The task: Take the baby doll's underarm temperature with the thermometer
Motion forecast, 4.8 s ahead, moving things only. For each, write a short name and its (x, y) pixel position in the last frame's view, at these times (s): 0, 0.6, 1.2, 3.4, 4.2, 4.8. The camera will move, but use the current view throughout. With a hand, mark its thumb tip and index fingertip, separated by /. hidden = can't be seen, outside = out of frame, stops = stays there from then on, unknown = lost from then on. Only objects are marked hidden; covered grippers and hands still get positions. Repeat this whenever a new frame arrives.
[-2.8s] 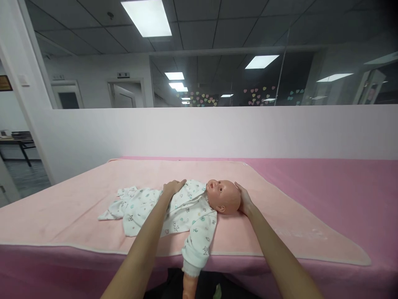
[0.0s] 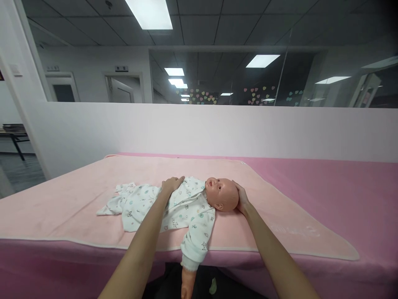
thin thermometer with blue end: hidden hidden hidden hidden (216, 191) (242, 222)
right hand: (231, 181)/(221, 183) (233, 181)/(222, 183) (234, 181)/(223, 183) (198, 182)/(194, 183) (232, 192)/(229, 199) (213, 199)/(208, 193)

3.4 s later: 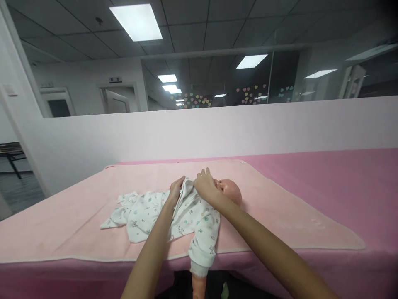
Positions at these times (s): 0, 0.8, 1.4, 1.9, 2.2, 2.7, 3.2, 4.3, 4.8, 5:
thin thermometer with blue end: hidden (220, 193) (249, 222) stops
right hand: (201, 185)/(197, 187) (236, 193)/(234, 200) (217, 201)/(212, 195) (203, 195)/(198, 193) (202, 198)/(196, 196) (203, 196)/(199, 192) (203, 194)/(199, 191) (203, 196)/(199, 191) (203, 196)/(199, 189) (203, 196)/(202, 187)

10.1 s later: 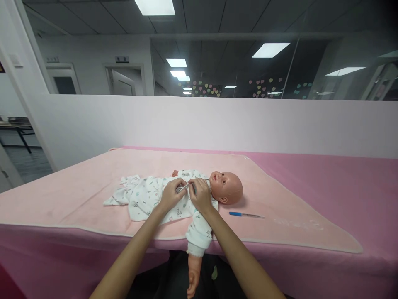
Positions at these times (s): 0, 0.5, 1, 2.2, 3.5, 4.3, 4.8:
left hand: (186, 188)/(187, 188) (184, 187)/(186, 188) (184, 189)/(186, 189) (184, 189)/(186, 189) (185, 189)/(187, 189) (178, 193)/(182, 189) (164, 189)/(171, 186)
right hand: (192, 185)/(188, 186) (190, 187)/(189, 189) (190, 189)/(189, 190) (191, 187)/(189, 189) (192, 186)/(190, 188) (194, 188)/(191, 187) (173, 195)/(171, 194)

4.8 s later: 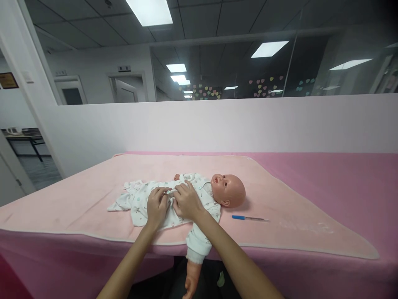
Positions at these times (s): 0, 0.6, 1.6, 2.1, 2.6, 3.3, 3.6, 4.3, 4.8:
left hand: (165, 194)/(172, 190) (173, 199)/(175, 197) (168, 199)/(170, 194) (173, 200)/(174, 198) (172, 200)/(175, 198) (173, 200)/(176, 198) (172, 202)/(175, 200) (163, 194)/(161, 194) (174, 200)/(176, 199)
right hand: (174, 200)/(172, 198) (180, 193)/(178, 196) (178, 195)/(179, 199) (179, 194)/(178, 195) (180, 193)/(178, 195) (180, 194)/(179, 196) (180, 194)/(179, 196) (182, 194)/(180, 196) (183, 194)/(179, 195)

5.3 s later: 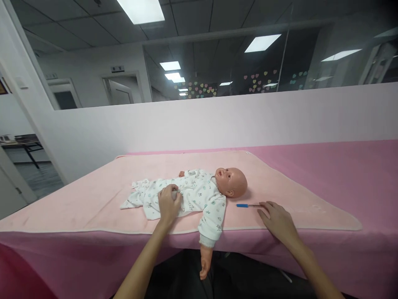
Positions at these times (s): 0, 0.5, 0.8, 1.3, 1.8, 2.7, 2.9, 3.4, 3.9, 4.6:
thin thermometer with blue end: (252, 206) (245, 198) (240, 204) (230, 156) (211, 176) (206, 205) (227, 201) (242, 206) stops
left hand: (178, 193)/(179, 191) (176, 193)/(178, 190) (176, 194)/(179, 192) (175, 195)/(179, 194) (175, 195)/(179, 194) (173, 194)/(177, 189) (168, 194)/(173, 188) (209, 183)/(210, 182) (204, 184)/(205, 181) (202, 183)/(204, 182)
right hand: (262, 210)/(259, 207) (245, 192)/(249, 199) (228, 195)/(241, 210) (213, 157)/(211, 170) (220, 151)/(213, 156) (202, 183)/(203, 196) (225, 193)/(222, 205) (252, 197)/(250, 198) (203, 181)/(196, 178) (207, 183)/(203, 175)

